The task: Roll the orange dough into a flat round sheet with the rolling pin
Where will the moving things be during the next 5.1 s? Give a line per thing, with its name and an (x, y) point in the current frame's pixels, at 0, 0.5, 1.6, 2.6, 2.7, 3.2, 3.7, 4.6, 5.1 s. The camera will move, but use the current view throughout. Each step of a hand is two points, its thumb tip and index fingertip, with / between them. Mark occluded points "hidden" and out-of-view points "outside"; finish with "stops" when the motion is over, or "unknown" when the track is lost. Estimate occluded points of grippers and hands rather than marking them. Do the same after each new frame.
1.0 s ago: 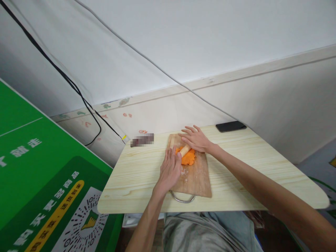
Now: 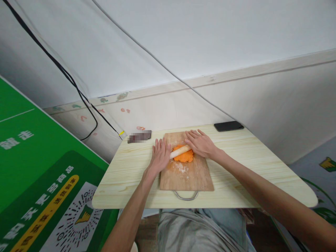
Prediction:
wooden rolling pin: (180, 151) (178, 150) (178, 157) (179, 148) (179, 147) (179, 145) (180, 149) (179, 146) (178, 143)
left hand: (168, 144)/(165, 138) (166, 138)/(163, 132) (161, 150)/(161, 139) (162, 140)/(161, 132) (163, 137)/(161, 130) (168, 132)/(167, 127) (168, 139)/(168, 134) (168, 134)/(165, 130) (167, 131)/(166, 128)
right hand: (185, 140)/(185, 133) (187, 148)/(190, 137) (185, 171)/(188, 148) (187, 142)/(186, 135) (187, 139)/(185, 133) (185, 134)/(186, 128) (186, 142)/(187, 137) (183, 136)/(185, 134) (183, 133)/(183, 129)

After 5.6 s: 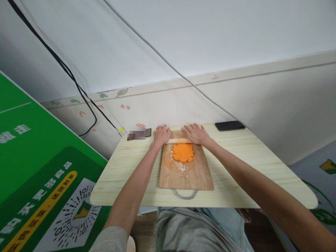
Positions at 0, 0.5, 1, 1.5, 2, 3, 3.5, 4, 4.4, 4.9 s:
wooden rolling pin: (178, 141) (179, 139) (179, 141) (179, 143) (180, 144) (185, 153) (187, 128) (183, 130) stops
left hand: (167, 128)/(167, 127) (167, 125)/(167, 127) (167, 131)/(169, 129) (168, 135)/(167, 130) (169, 139)/(168, 133) (173, 148)/(173, 141) (170, 140)/(173, 139) (172, 143)/(179, 143) stops
right hand: (184, 130)/(184, 128) (183, 128)/(186, 127) (183, 131)/(186, 129) (180, 133)/(184, 128) (183, 135)/(183, 131) (194, 156)/(190, 145) (201, 138)/(197, 129) (195, 140)/(192, 131) stops

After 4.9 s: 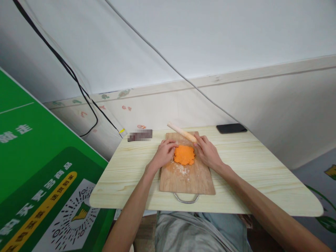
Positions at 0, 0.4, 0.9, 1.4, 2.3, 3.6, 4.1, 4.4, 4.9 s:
wooden rolling pin: (184, 134) (183, 134) (182, 135) (182, 135) (182, 135) (183, 135) (182, 135) (182, 135) (185, 141)
left hand: (173, 147)/(179, 147) (171, 148)/(176, 149) (174, 150)/(177, 149) (174, 146)/(180, 146) (183, 153)/(180, 150) (192, 163)/(193, 150) (191, 160)/(193, 149) (191, 159)/(193, 150) (170, 138)/(171, 139)

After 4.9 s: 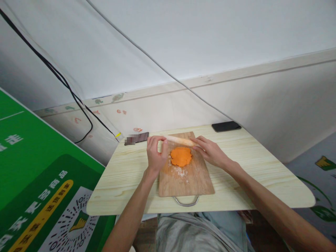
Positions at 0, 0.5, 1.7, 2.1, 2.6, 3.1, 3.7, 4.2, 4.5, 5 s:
wooden rolling pin: (181, 141) (183, 165) (181, 162) (180, 159) (180, 157) (180, 154) (181, 160) (180, 163) (179, 156) (178, 153)
left hand: (165, 139)/(167, 140) (173, 152)/(175, 147) (171, 149)/(173, 142) (171, 146)/(174, 141) (168, 143)/(171, 138) (169, 137)/(171, 135) (170, 146)/(171, 140) (170, 152)/(172, 145) (168, 145)/(169, 139) (169, 138)/(171, 136)
right hand: (194, 146)/(188, 139) (195, 165)/(190, 161) (191, 152)/(185, 143) (190, 150)/(184, 143) (187, 145)/(183, 137) (187, 139)/(185, 132) (190, 152)/(187, 140) (190, 156)/(186, 143) (186, 147)/(184, 137) (185, 143)/(183, 134)

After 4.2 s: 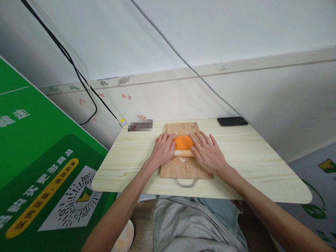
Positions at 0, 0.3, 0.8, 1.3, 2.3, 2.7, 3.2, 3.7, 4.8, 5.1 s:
wooden rolling pin: (183, 153) (182, 147) (181, 144) (181, 141) (181, 143) (190, 118) (190, 114) (183, 113) (181, 133) (179, 134)
wooden cutting board with metal handle: (185, 150) (185, 150) (185, 150) (185, 150) (185, 143) (185, 145) (186, 144) (182, 146) stops
left hand: (173, 143)/(175, 136) (172, 136)/(173, 130) (174, 128)/(175, 127) (172, 125)/(172, 122) (161, 124)/(167, 125) (164, 125)/(165, 124) (180, 174)/(168, 143) (164, 165)/(160, 143) (156, 154)/(148, 139) (156, 133)/(156, 129)
right hand: (193, 148)/(190, 135) (190, 139)/(188, 129) (190, 134)/(188, 126) (188, 131)/(187, 125) (189, 145)/(190, 144) (197, 129)/(196, 122) (194, 124)/(193, 120) (190, 123)/(190, 121) (191, 141)/(187, 130) (190, 140)/(186, 129)

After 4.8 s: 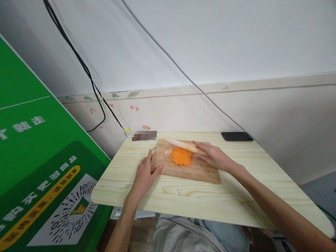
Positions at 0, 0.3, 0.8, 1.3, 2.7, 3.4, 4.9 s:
wooden rolling pin: (185, 146) (183, 146) (186, 145) (182, 161) (184, 163) (182, 155) (182, 162)
left hand: (159, 165)/(151, 150) (160, 144)/(160, 139) (166, 145)/(167, 139) (173, 149)/(176, 145) (173, 153)/(172, 142) (172, 141)/(171, 135) (167, 154)/(168, 143)
right hand: (195, 155)/(191, 142) (193, 153)/(189, 142) (197, 153)/(193, 143) (192, 156)/(185, 151) (193, 155)/(193, 146) (191, 144)/(191, 136) (193, 156)/(192, 142)

